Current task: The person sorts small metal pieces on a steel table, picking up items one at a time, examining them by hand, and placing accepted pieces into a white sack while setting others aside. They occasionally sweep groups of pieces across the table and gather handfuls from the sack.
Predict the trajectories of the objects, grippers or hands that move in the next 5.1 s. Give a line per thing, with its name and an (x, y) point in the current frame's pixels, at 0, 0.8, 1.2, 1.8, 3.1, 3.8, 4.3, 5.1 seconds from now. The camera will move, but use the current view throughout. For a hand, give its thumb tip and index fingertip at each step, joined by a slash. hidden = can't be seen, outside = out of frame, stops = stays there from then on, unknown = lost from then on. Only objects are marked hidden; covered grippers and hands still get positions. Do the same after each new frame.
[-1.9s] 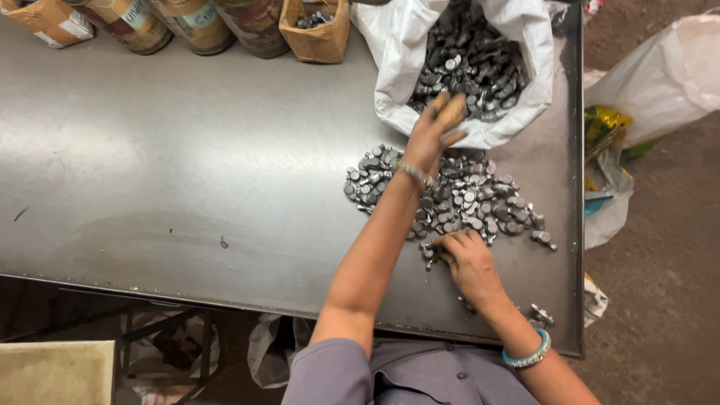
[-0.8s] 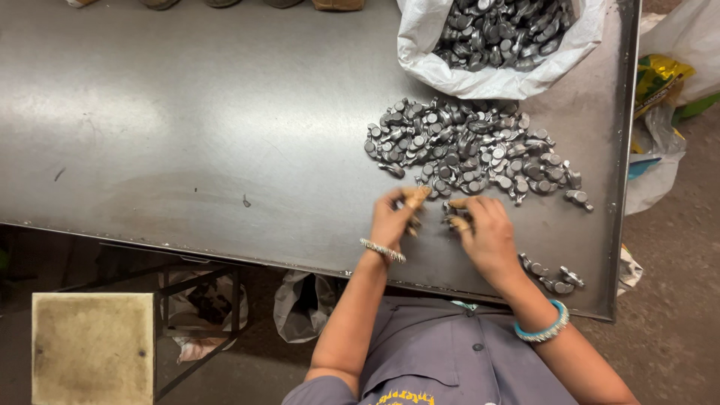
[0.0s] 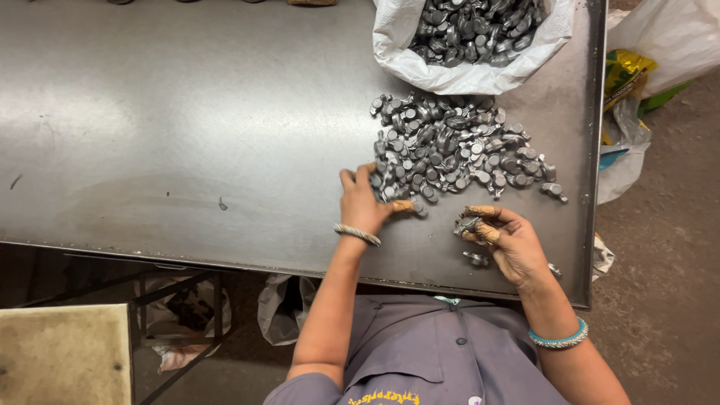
small metal piece: hidden (443, 213) (477, 210) (454, 221) hidden hidden hidden hidden
handful of metal pieces: hidden hidden (389, 234) (427, 246) (427, 243) (402, 236) (420, 246) (438, 263)
small metal piece: hidden hidden hidden hidden hidden (491, 221) (453, 229) hidden
left hand: (403, 204)/(372, 168) (414, 218)/(417, 218) (412, 237)/(402, 215) (419, 216)/(442, 225) (418, 215)/(441, 223) (422, 236)/(426, 222) (419, 214)/(439, 225) (453, 245)/(464, 235)
right hand: (482, 225)/(475, 211) (446, 227)/(443, 198) (482, 221)/(481, 203) (465, 224)/(455, 205) (466, 223)/(461, 208) (512, 224)/(503, 204) (462, 234)/(464, 216) (510, 222)/(494, 215)

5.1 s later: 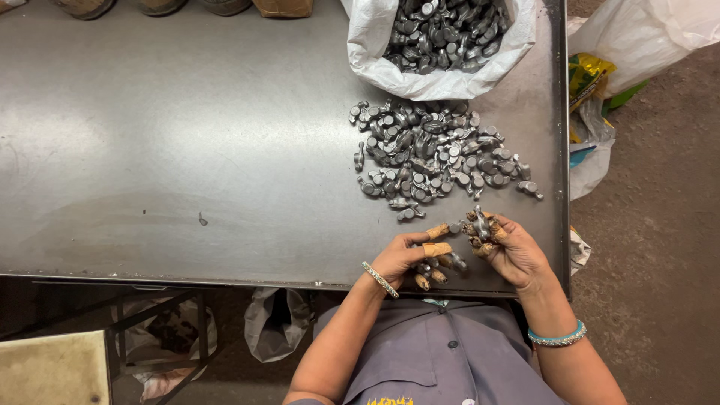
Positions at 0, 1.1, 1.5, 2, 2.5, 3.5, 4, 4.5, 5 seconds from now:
handful of metal pieces: (425, 267) (399, 244) (416, 259) outside hidden hidden hidden hidden hidden
small metal piece: (480, 224) (475, 218) (424, 239) hidden hidden hidden hidden hidden hidden
small metal piece: hidden hidden hidden hidden hidden (404, 218) (448, 225) (438, 239) hidden
left hand: (438, 247)/(448, 237) (389, 215)/(418, 223) (409, 235)/(422, 233) outside (404, 202)/(398, 187) (379, 200)/(362, 176) (401, 220)/(390, 196) (423, 234)/(428, 232) (339, 205)/(353, 208)
right hand: (492, 222)/(476, 215) (484, 212)/(464, 212) (433, 240)/(435, 228) (410, 215)/(405, 200) (446, 217)/(443, 205) (407, 226)/(400, 217) (466, 223)/(460, 214) (445, 236)/(442, 228) (494, 278)/(494, 267)

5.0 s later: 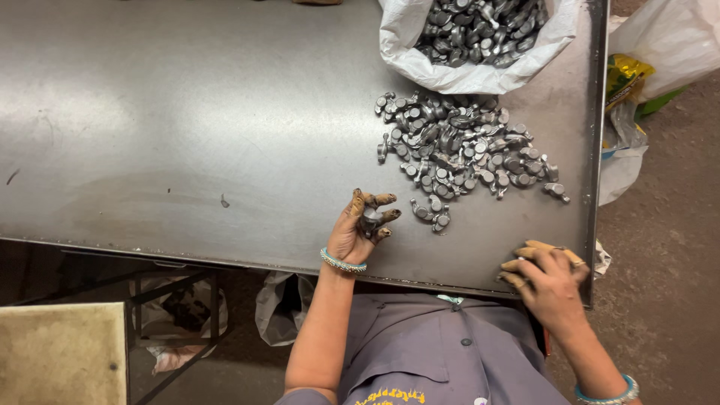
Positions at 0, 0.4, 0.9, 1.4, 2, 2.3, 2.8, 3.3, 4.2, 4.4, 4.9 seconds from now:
handful of metal pieces: (368, 225) (388, 224) (406, 229) (415, 237) (402, 232) (416, 232) (431, 249) (417, 241) (418, 237) (417, 233) (425, 242)
small metal piece: hidden hidden (476, 217) (446, 225) hidden hidden hidden hidden hidden hidden hidden
small metal piece: hidden hidden hidden hidden (466, 232) (493, 227) (456, 222) hidden hidden hidden hidden
left hand: (357, 196)/(371, 200) (407, 225)/(411, 205) (427, 230)/(431, 210) (410, 209)/(431, 216) (424, 226)/(433, 220) (441, 227)/(449, 222) (428, 217)/(453, 228) (413, 211)/(435, 223) (411, 211)/(433, 214) (411, 207)/(432, 210) (422, 217)/(442, 220)
right hand: (509, 280)/(509, 269) (452, 242)/(471, 212) (481, 227)/(484, 209) (468, 224)/(440, 206) (468, 241)/(476, 224) (505, 225)/(489, 224) (465, 234)/(464, 213) (501, 221)/(483, 216) (467, 239)/(476, 215) (468, 239)/(473, 215) (492, 228)/(483, 222)

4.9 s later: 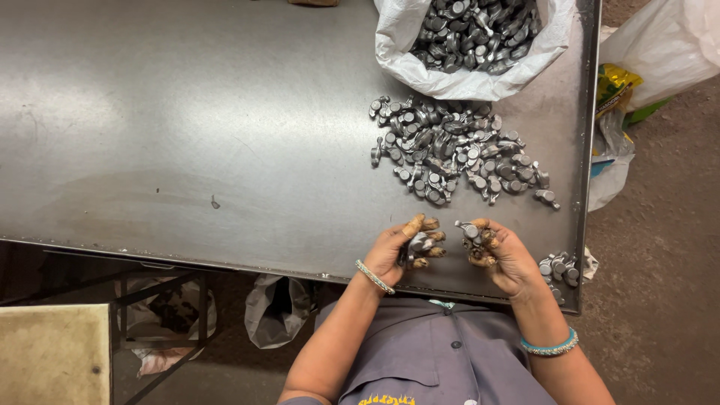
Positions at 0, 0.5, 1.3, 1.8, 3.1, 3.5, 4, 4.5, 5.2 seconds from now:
handful of metal pieces: (417, 246) (437, 217) hidden hidden hidden hidden hidden hidden hidden
small metal piece: (469, 231) (474, 200) hidden hidden hidden hidden hidden hidden hidden
small metal piece: hidden hidden (457, 210) (447, 229) hidden hidden hidden hidden hidden
small metal piece: hidden hidden hidden hidden (475, 234) (461, 241) hidden hidden hidden
handful of metal pieces: hidden hidden hidden hidden hidden hidden (374, 229) (410, 236) (412, 243)
small metal piece: hidden hidden hidden hidden hidden hidden hidden (496, 235) (443, 243)
left hand: (415, 221)/(434, 224) (443, 192)/(456, 194) (459, 204)/(450, 180) (432, 237)/(431, 225) (425, 225)/(409, 195) (428, 224)/(427, 213) (400, 228)/(397, 209) (435, 240)/(432, 214) (413, 223)/(422, 215)
right hand: (484, 232)/(475, 226) (474, 209)/(480, 191) (470, 210)/(474, 199) (464, 228)/(460, 217) (489, 232)/(472, 225) (472, 236)/(456, 229) (450, 255)/(452, 234) (513, 241)/(495, 228) (453, 248)/(445, 220)

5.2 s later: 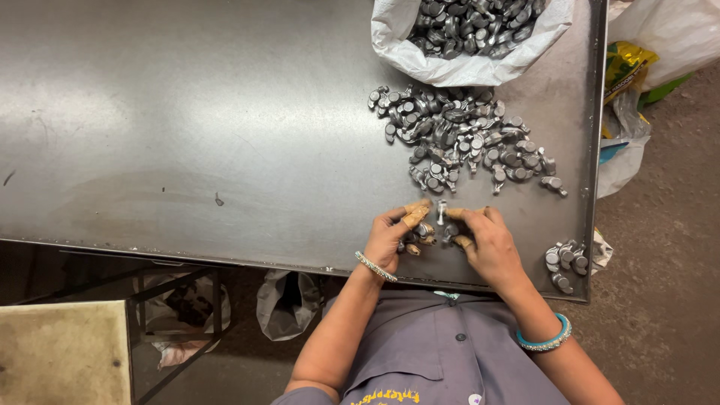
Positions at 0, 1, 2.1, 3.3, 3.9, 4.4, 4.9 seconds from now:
small metal piece: hidden (453, 219) (465, 228) hidden hidden hidden hidden
small metal piece: hidden hidden hidden hidden (434, 195) (470, 223) (459, 219)
left hand: (417, 215)/(427, 206) (411, 208)/(430, 217) (504, 91)/(484, 76) (277, 313)/(264, 318) (343, 192)/(308, 150) (409, 152)/(400, 91) (436, 241)/(420, 185)
right hand: (459, 239)/(450, 211) (464, 225)/(453, 204) (483, 236)/(481, 219) (448, 166)/(440, 163) (438, 222)/(422, 213) (480, 228)/(481, 215) (476, 223)/(475, 207)

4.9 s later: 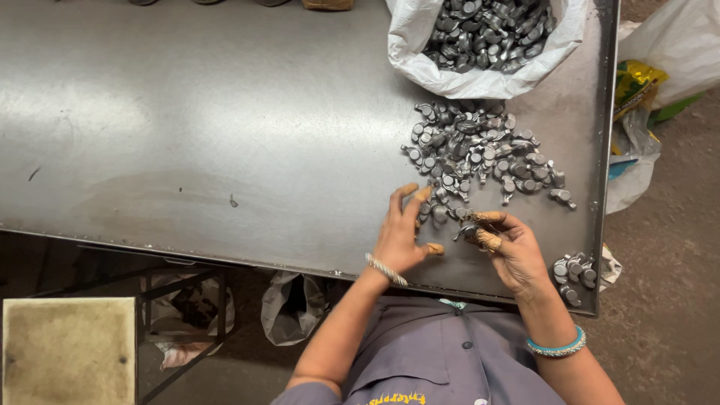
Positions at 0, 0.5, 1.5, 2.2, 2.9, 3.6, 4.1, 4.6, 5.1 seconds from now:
small metal piece: hidden hidden (475, 217) (450, 221) hidden hidden hidden hidden hidden
handful of metal pieces: hidden hidden hidden (416, 244) (400, 222) (405, 240) (418, 243) (429, 246) (413, 242)
small metal piece: hidden hidden hidden hidden (481, 222) (433, 235) hidden hidden hidden
left hand: (444, 250)/(429, 194) (440, 243)/(437, 231) (412, 216)/(421, 225) (412, 213)/(432, 224) (424, 214)/(425, 202) (406, 208)/(422, 213) (445, 252)/(439, 240) (451, 244)/(453, 249) (415, 215)/(429, 218)
right hand: (484, 234)/(483, 218) (473, 243)/(471, 225) (480, 227)/(483, 210) (455, 232)/(453, 210) (497, 222)/(481, 209) (456, 242)/(444, 224) (473, 230)/(473, 217) (481, 236)/(477, 227) (448, 232)/(454, 203)

